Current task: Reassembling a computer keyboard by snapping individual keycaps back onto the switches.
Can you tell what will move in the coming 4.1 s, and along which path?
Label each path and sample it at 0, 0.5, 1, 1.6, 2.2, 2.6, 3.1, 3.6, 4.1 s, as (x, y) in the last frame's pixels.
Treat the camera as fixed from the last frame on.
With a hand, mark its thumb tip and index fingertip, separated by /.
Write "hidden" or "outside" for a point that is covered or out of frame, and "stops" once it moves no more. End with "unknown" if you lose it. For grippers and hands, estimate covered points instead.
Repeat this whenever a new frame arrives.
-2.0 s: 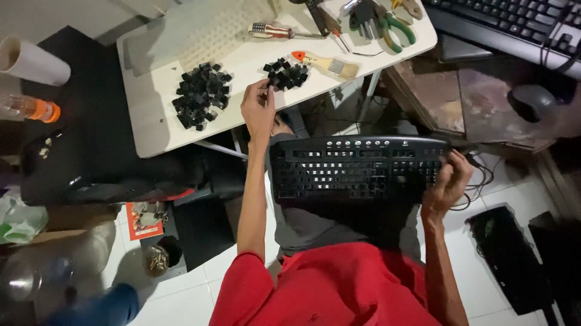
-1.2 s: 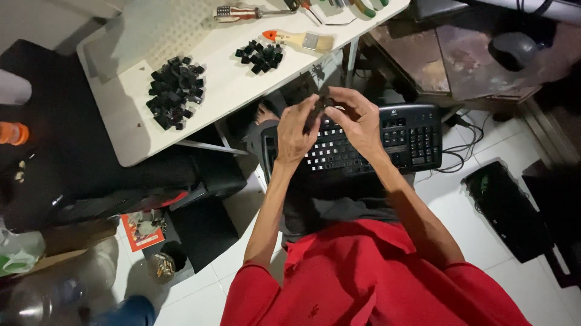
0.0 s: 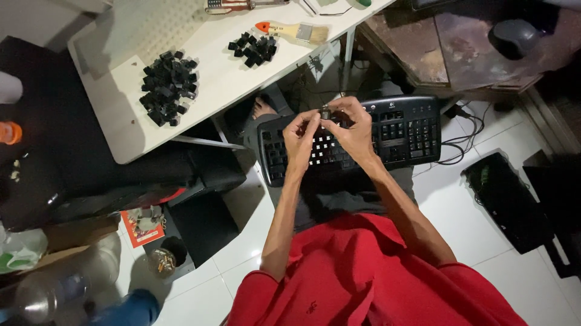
small black keycap: (325, 113) (325, 116) (322, 120) (321, 124) (320, 123) (308, 128) (302, 128) (303, 126) (317, 108)
left hand: (318, 117)/(320, 114) (323, 117)/(325, 116) (287, 112)/(290, 107) (283, 113)/(285, 108) (268, 99)/(280, 98) (271, 95)/(286, 103) (297, 111)/(293, 120) (301, 113)/(294, 113) (290, 109)/(285, 119)
right hand: (319, 122)/(330, 105) (326, 124)/(325, 111) (325, 124)/(324, 113) (325, 129)/(323, 119) (323, 127)/(320, 117) (310, 133)/(308, 124) (307, 132)/(304, 126) (306, 132)/(307, 123) (318, 113)/(319, 103)

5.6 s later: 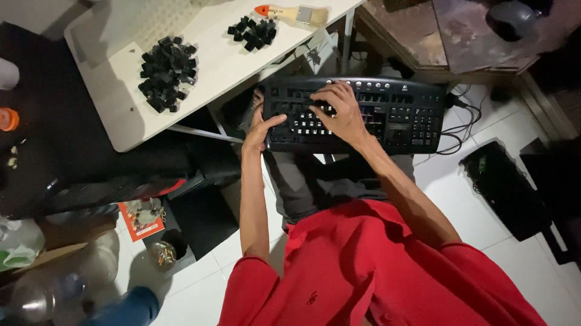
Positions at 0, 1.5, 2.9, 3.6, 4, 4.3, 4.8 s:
black keyboard with missing keycaps: (352, 116) (354, 119) (318, 132) (312, 130) (314, 130) (312, 131) (313, 137)
left hand: (284, 116)/(271, 102) (285, 115)/(272, 105) (234, 125)/(227, 118) (340, 98)/(334, 87) (340, 96)/(338, 89) (335, 99)/(337, 89) (332, 108)/(324, 97)
right hand: (312, 104)/(311, 95) (303, 107)/(301, 98) (380, 90)/(384, 79) (388, 89)/(395, 78) (384, 85)/(391, 73) (386, 86)/(390, 75) (380, 96)/(380, 85)

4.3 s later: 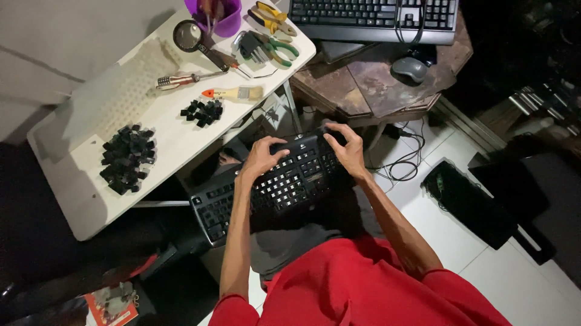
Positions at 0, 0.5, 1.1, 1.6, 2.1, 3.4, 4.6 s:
black keyboard with missing keycaps: (272, 186) (275, 190) (282, 187) stops
left hand: (287, 153)/(287, 145) (286, 161)/(279, 153) (271, 167)/(266, 157) (268, 152)/(267, 158) (275, 162)/(271, 160) (282, 171)/(273, 156) (276, 175)/(269, 159)
right hand: (325, 135)/(326, 125) (322, 144)/(320, 135) (309, 149)/(306, 143) (296, 164)/(289, 159) (284, 176)/(281, 171) (286, 176)/(280, 170) (283, 172)/(278, 152)

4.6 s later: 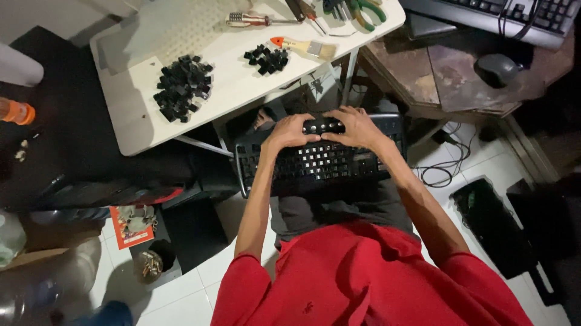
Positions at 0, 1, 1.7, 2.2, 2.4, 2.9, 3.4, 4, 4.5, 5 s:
black keyboard with missing keycaps: (320, 156) (319, 156) (317, 159) (318, 161) (319, 160) (320, 162) (320, 162) (319, 164) (327, 162) (334, 149)
left hand: (316, 139)/(312, 121) (312, 147)/(312, 121) (314, 144)/(311, 125) (317, 147)/(315, 130) (317, 145)/(317, 128) (315, 146)/(313, 137) (315, 148)/(314, 138) (316, 148)/(315, 139) (317, 148)/(318, 138) (328, 140)/(321, 120)
right hand: (325, 137)/(325, 116) (322, 141)/(325, 118) (320, 141)/(323, 119) (316, 147)/(323, 124) (318, 147)/(322, 130) (316, 151)/(319, 149) (318, 149)/(318, 148) (318, 151)/(319, 148) (322, 152)/(322, 147) (325, 144)/(330, 136)

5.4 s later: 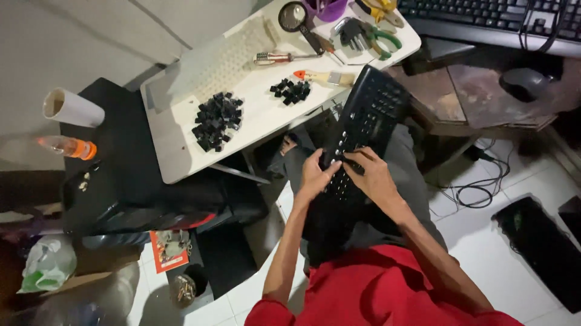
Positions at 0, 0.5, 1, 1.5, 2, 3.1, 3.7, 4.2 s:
black keyboard with missing keycaps: (354, 156) (350, 164) (367, 162) (369, 167) (370, 166) (368, 167) stops
left hand: (343, 164)/(335, 156) (347, 173)/(339, 166) (370, 183)/(364, 171) (373, 187)/(362, 172) (373, 190)/(361, 177) (375, 191)/(359, 175) (379, 193)/(365, 178) (376, 194)/(362, 180)
right hand: (344, 165)/(344, 156) (353, 172)/(351, 167) (374, 177)/(372, 170) (378, 183)/(377, 174) stops

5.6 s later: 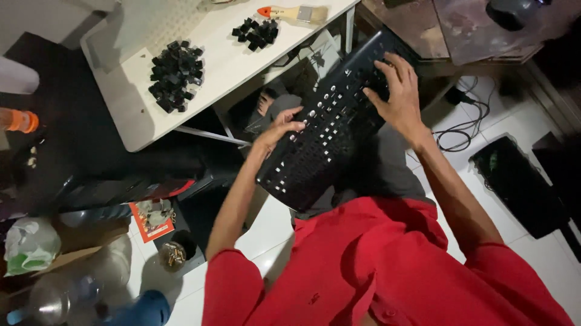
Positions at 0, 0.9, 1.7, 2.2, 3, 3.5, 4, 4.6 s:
black keyboard with missing keycaps: (334, 122) (329, 128) (331, 129) (331, 125) (327, 122) (327, 122) (331, 121) (359, 110)
small black keycap: hidden hidden (268, 37) (301, 45) (308, 69) (306, 86) hidden hidden
left hand: (300, 126)/(301, 111) (304, 83)/(304, 75) (272, 38)/(268, 31) (299, 50)/(298, 37) (304, 71)/(307, 66) (304, 88)/(307, 81) (263, 144)/(259, 143) (285, 93)/(282, 97)
right hand: (368, 90)/(376, 63) (372, 91)/(401, 62) (375, 97)/(401, 67) (358, 82)/(382, 46) (316, 79)/(324, 45) (309, 90)/(304, 78) (326, 83)/(330, 72) (386, 67)/(394, 60)

